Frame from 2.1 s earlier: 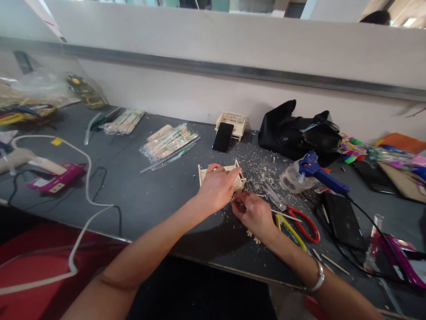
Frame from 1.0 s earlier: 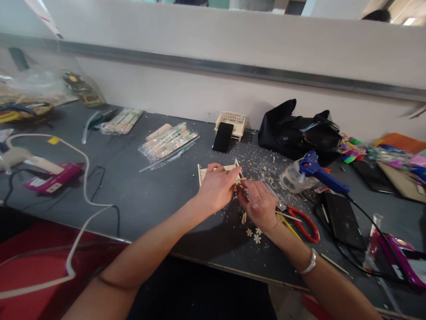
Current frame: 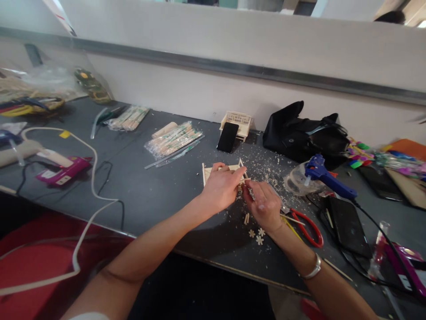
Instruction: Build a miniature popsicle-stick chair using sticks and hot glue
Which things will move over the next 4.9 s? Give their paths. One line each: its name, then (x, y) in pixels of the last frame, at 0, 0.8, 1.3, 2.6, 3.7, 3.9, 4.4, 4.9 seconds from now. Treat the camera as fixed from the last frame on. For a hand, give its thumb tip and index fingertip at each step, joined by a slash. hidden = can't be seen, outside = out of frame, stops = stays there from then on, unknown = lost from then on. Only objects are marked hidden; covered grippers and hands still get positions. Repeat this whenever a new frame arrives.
left hand: (232, 183)/(244, 171) (232, 183)/(245, 168) (220, 186)/(231, 165) (230, 184)/(228, 186) (229, 183)/(226, 192) stops
right hand: (246, 185)/(243, 185) (251, 192)/(246, 191) (255, 204)/(255, 211) (235, 187)/(230, 191) stops

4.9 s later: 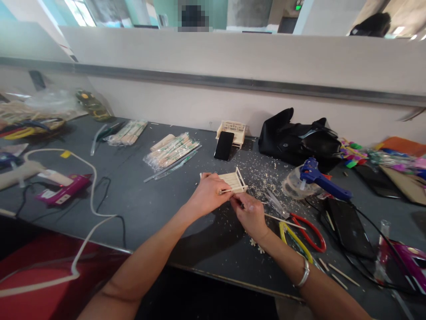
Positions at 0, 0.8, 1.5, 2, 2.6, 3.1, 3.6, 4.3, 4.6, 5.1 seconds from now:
miniature wooden stick chair frame: (229, 181) (229, 181) (227, 185) stops
short wooden stick piece: hidden hidden hidden hidden hidden hidden (242, 209) (227, 213) (227, 209) (227, 199)
left hand: (228, 191)/(225, 200) (228, 192)/(225, 200) (215, 198)/(221, 194) (215, 197)/(220, 199) (210, 197)/(215, 191) (201, 204)/(204, 204) (206, 211)/(210, 208) (223, 214)/(227, 216) (223, 209)/(226, 210) (225, 205)/(227, 193)
right hand: (233, 196)/(229, 202) (233, 196)/(229, 203) (233, 202)/(229, 204) (225, 200)/(222, 203) (248, 206)/(242, 208) (246, 210)/(242, 210) (243, 209)/(239, 212) (231, 210)/(227, 215) (231, 208)/(230, 214) (234, 200)/(229, 203)

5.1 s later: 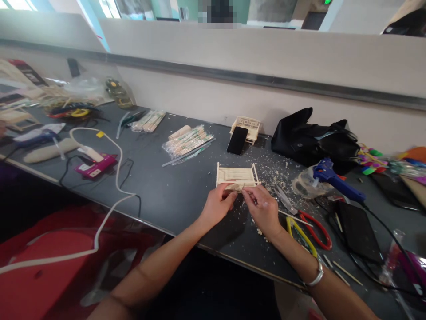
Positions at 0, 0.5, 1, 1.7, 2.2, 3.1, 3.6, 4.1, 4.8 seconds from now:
left hand: (236, 194)/(238, 184) (240, 191)/(239, 188) (242, 189)/(239, 189) (240, 189)/(238, 190) (239, 190)/(238, 190) (238, 190)/(239, 190) (237, 191)/(239, 188) (228, 200)/(231, 190) (222, 184)/(226, 178)
right hand: (245, 189)/(240, 193) (244, 189)/(241, 192) (246, 189)/(243, 192) (245, 189)/(241, 190) (245, 190)/(240, 189) (244, 190)/(240, 188) (240, 194)/(234, 188) (250, 200)/(243, 203) (249, 192)/(243, 192)

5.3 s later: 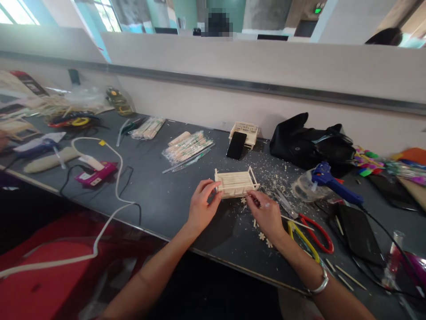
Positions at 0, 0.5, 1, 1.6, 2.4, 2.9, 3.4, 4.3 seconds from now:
miniature wooden stick chair frame: (236, 183) (233, 180) (234, 171) (234, 174) (234, 174) (235, 180) (236, 179) (240, 180)
left hand: (219, 190)/(222, 184) (217, 173)/(218, 173) (219, 156)/(221, 162) (218, 163)/(220, 166) (218, 163)/(220, 166) (219, 165)/(221, 167) (218, 163)/(223, 165) (223, 169)/(224, 175)
right hand: (248, 194)/(243, 194) (261, 183)/(257, 182) (254, 180)/(252, 176) (243, 173)/(242, 172) (244, 193)/(245, 190) (246, 204)/(245, 214) (271, 231)/(274, 241) (276, 208)/(270, 211)

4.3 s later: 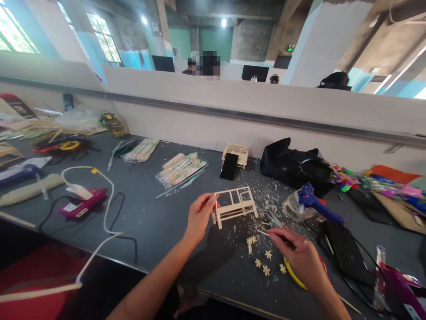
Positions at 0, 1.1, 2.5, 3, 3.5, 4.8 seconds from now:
miniature wooden stick chair frame: (235, 205) (230, 216) (227, 222) (226, 221) (226, 215) (225, 215)
left hand: (218, 195)/(220, 200) (221, 239)/(229, 232) (233, 221)/(240, 230) (228, 215)/(233, 220) (203, 218)/(211, 215) (207, 216)/(207, 215)
right hand: (270, 233)/(265, 236) (244, 225)/(240, 227) (239, 225)/(235, 229) (238, 225)/(235, 229) (239, 221)/(238, 225) (237, 219)/(237, 223)

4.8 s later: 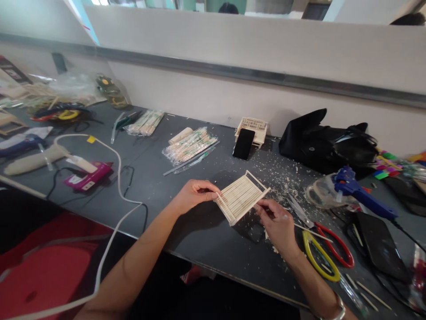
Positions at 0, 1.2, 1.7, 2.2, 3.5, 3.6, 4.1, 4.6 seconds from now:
miniature wooden stick chair frame: (240, 197) (239, 196) (240, 193) (237, 194) (237, 195) (237, 195) (241, 196) (243, 182)
left hand: (220, 197)/(220, 196) (217, 184)/(220, 181) (242, 185)/(245, 185) (253, 191)/(254, 193) (252, 192)/(254, 192) (252, 192)/(254, 192) (258, 186)/(251, 186) (249, 189)/(246, 196)
right hand: (255, 203)/(253, 207) (256, 203)/(252, 204) (257, 196)/(252, 196) (256, 195)/(251, 197) stops

